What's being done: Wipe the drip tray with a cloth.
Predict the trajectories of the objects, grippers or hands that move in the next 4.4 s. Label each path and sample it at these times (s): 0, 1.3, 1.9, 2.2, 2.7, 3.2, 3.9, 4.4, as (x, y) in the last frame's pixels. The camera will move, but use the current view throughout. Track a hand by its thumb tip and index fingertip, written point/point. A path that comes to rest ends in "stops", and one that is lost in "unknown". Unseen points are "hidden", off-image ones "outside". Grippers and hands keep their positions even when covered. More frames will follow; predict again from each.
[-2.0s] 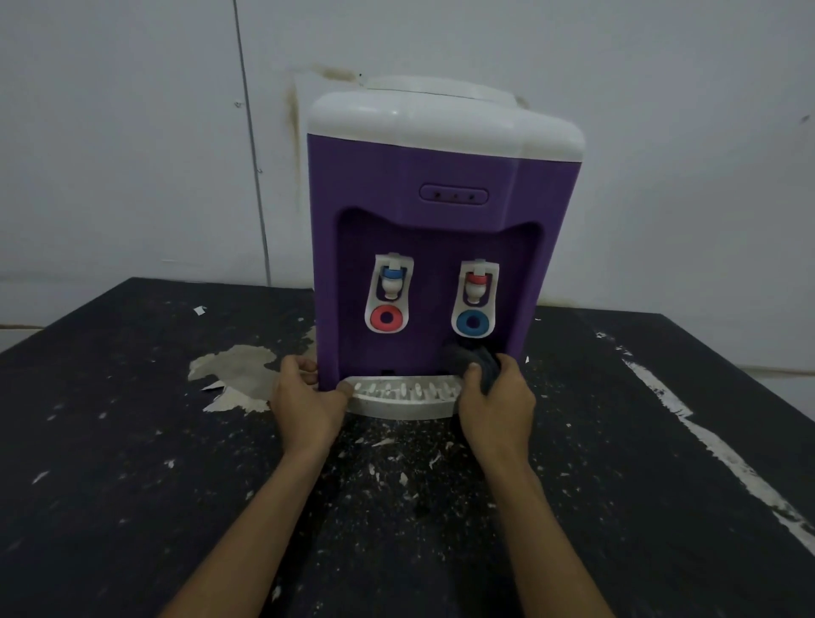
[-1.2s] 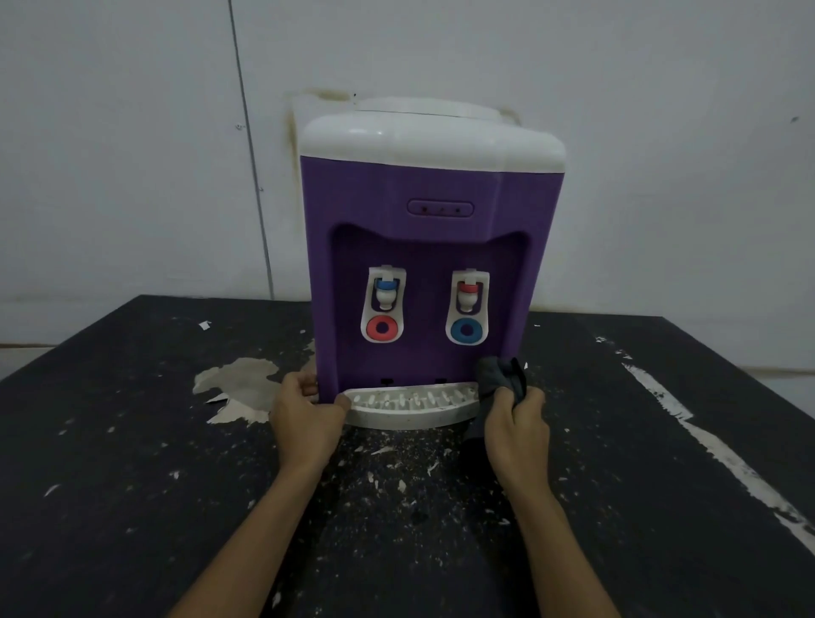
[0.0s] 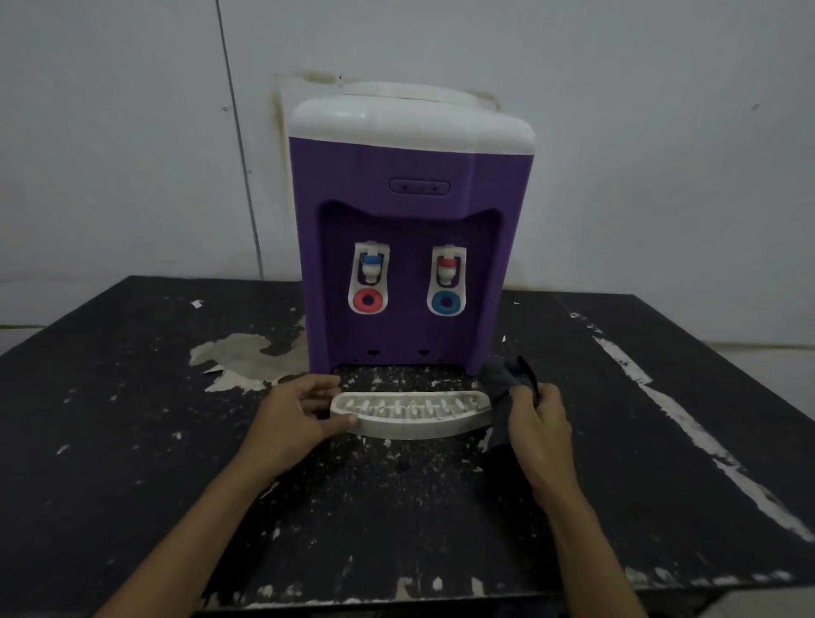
dark grey and purple cloth: (506, 392) (516, 421) (480, 425) (506, 426) (483, 433) (469, 431) (414, 432) (423, 428)
left hand: (356, 423)/(343, 383) (339, 426)/(353, 402) (339, 450)/(351, 399) (339, 449)/(351, 399) (340, 445)/(352, 402) stops
right hand: (519, 386)/(513, 392) (515, 415)/(531, 393) (465, 431)/(483, 429) (488, 432)/(516, 406) (474, 439)/(484, 412) (458, 438)/(471, 402) (406, 450)/(421, 405) (414, 441)/(428, 403)

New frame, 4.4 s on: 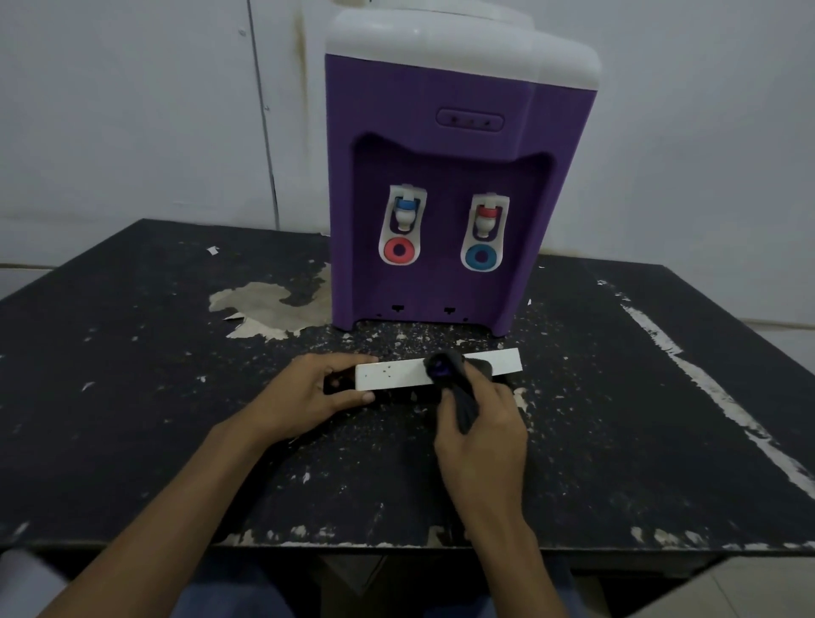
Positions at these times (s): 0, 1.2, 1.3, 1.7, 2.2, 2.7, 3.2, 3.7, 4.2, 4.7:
dark grey and purple cloth: (453, 382) (402, 380) (379, 383) (399, 379) (419, 379) (454, 377) (448, 385) (404, 406) (359, 371) (422, 340)
left hand: (367, 397)/(380, 358) (367, 395)/(383, 359) (365, 398)/(382, 364) (368, 396)/(383, 359) (367, 398)/(381, 356) (360, 390)/(372, 350) (364, 395)/(368, 348) (368, 397)/(371, 351) (352, 398)/(365, 355) (364, 405)/(366, 367)
right hand: (445, 395)/(459, 358) (391, 394)/(406, 357) (370, 402)/(380, 363) (386, 399)/(398, 357) (407, 392)/(424, 354) (444, 386)/(454, 353) (440, 397)/(448, 363) (392, 423)/(389, 366) (353, 375)/(360, 329) (424, 346)/(415, 323)

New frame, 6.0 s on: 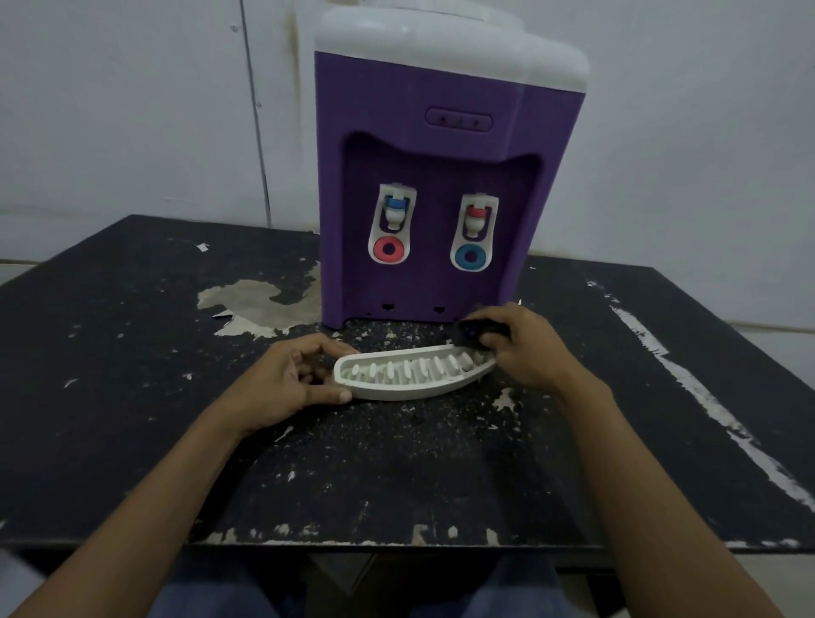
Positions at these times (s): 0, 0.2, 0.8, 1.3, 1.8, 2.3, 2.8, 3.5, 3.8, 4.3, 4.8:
dark grey and purple cloth: (478, 334) (508, 339) (520, 361) (481, 388) (474, 382) (402, 376) (364, 378) (352, 378) (444, 359) (425, 383) (423, 398)
left hand: (350, 400)/(351, 364) (352, 397)/(357, 357) (374, 395)/(378, 349) (373, 401)/(378, 351) (375, 404)/(378, 355) (377, 402)/(378, 358) (374, 396)/(379, 360) (365, 392)/(373, 365) (381, 409)/(377, 364) stops
right hand: (486, 338)/(463, 320) (509, 347)/(499, 323) (508, 361)/(511, 351) (466, 396)/(482, 388) (465, 392)/(479, 378) (400, 392)/(406, 363) (372, 389)/(373, 358) (362, 393)/(358, 359) (437, 367)/(447, 344) (407, 376)/(409, 347) (423, 357)/(435, 333)

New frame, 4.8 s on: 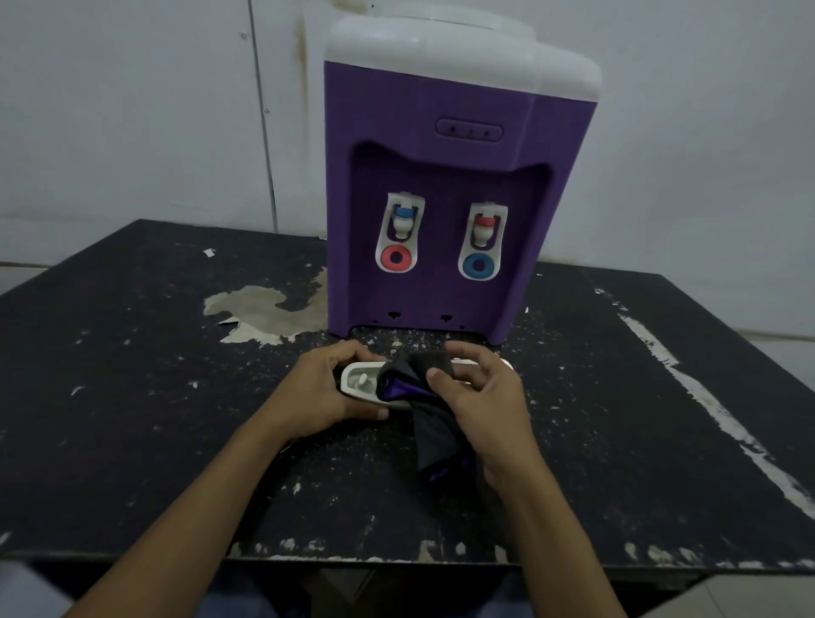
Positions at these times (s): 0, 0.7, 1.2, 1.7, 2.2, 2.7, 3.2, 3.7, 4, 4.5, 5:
dark grey and purple cloth: (430, 410) (437, 421) (448, 424) (443, 421) (439, 405) (462, 436) (454, 463) (422, 467) (437, 481) (426, 473) (405, 484)
right hand: (430, 368)/(443, 344) (416, 366)/(418, 363) (435, 368)/(442, 370) (471, 391)/(444, 379) (416, 379)/(434, 361) (470, 381)/(464, 352) (442, 386)/(442, 401) (435, 388)/(450, 416) (440, 393)/(451, 425) (457, 399)/(471, 436) (419, 383)/(425, 416)

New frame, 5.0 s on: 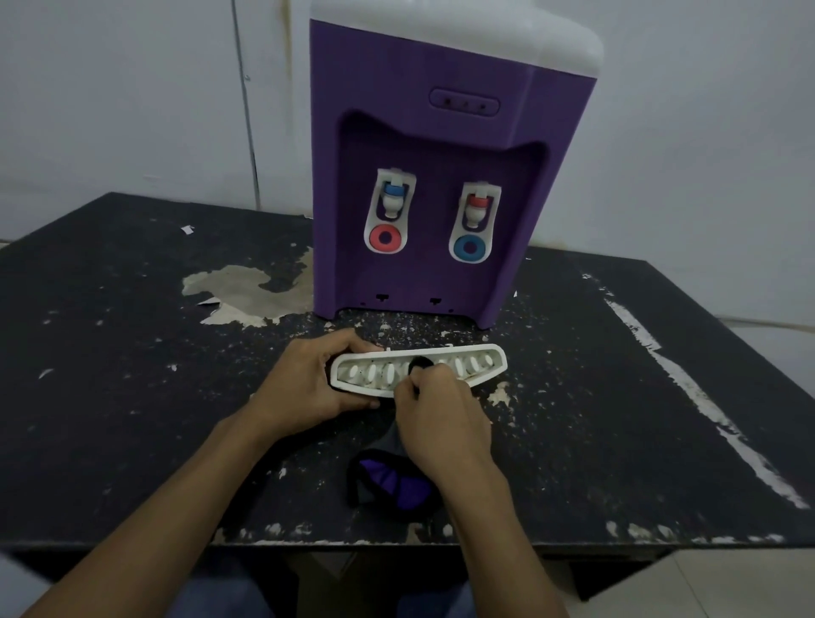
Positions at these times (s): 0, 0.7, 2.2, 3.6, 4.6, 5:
dark grey and purple cloth: (393, 468) (437, 473) (462, 458) (452, 460) (449, 460) (426, 461)
right hand: (408, 366)/(414, 399) (420, 395)/(449, 426) (409, 375)/(395, 365) (427, 373)/(404, 375) (396, 386)/(373, 382) (396, 370)/(373, 350)

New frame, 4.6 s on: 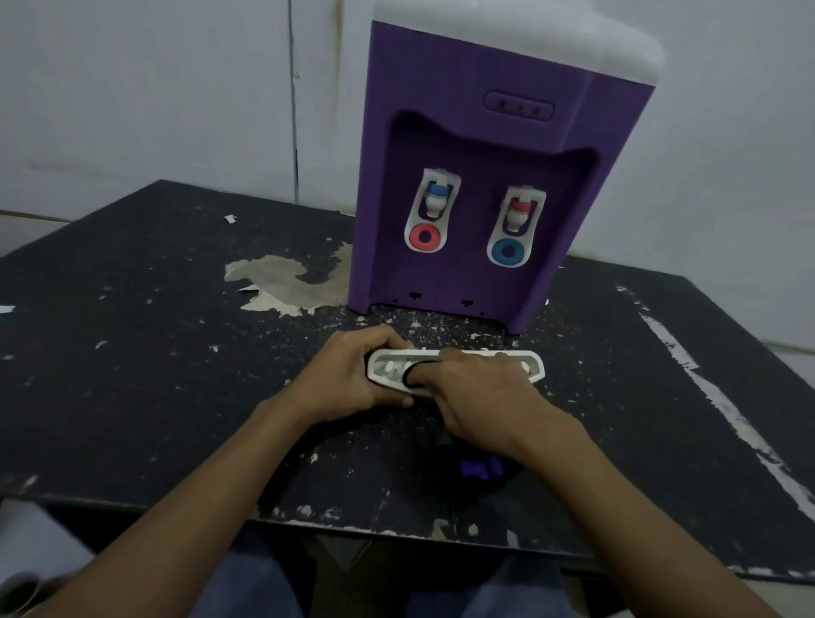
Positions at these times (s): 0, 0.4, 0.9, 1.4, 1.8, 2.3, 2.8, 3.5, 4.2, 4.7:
dark grey and purple cloth: (476, 461) (454, 460) (469, 459) (460, 457) (457, 454) (466, 434) (451, 434) (433, 466) (435, 461) (468, 470)
left hand: (415, 404)/(412, 358) (417, 402)/(416, 356) (413, 405)/(410, 362) (413, 403)/(412, 357) (410, 403)/(411, 360) (409, 409)/(412, 358) (409, 406)/(413, 357) (399, 397)/(403, 362) (409, 407)/(409, 360) (407, 408)/(407, 362)
right hand: (428, 383)/(404, 378) (429, 367)/(407, 346) (405, 384)/(390, 372) (421, 368)/(392, 361) (395, 383)/(376, 362) (403, 387)/(383, 377) (451, 373)/(436, 352) (395, 369)/(397, 358) (443, 373)/(430, 350) (411, 384)/(408, 380)

